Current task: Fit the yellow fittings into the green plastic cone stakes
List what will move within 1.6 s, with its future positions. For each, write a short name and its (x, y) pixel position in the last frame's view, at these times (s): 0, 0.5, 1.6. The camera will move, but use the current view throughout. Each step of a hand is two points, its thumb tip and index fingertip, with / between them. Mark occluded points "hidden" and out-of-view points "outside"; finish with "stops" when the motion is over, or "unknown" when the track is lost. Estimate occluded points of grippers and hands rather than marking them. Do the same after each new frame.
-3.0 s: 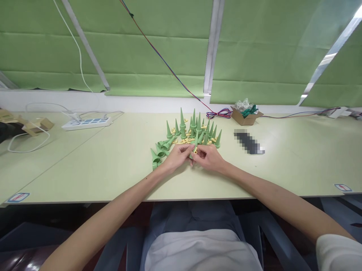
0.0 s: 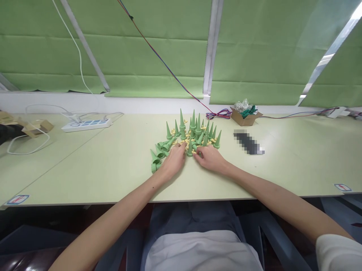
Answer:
yellow valve fitting: (194, 153) (194, 153) (196, 141)
small yellow fitting: hidden (186, 146) (193, 141)
left hand: (180, 153)/(187, 151) (178, 155)/(184, 157) (190, 147)/(195, 146)
right hand: (195, 154)/(198, 158) (196, 154)/(198, 158) (199, 141)/(195, 139)

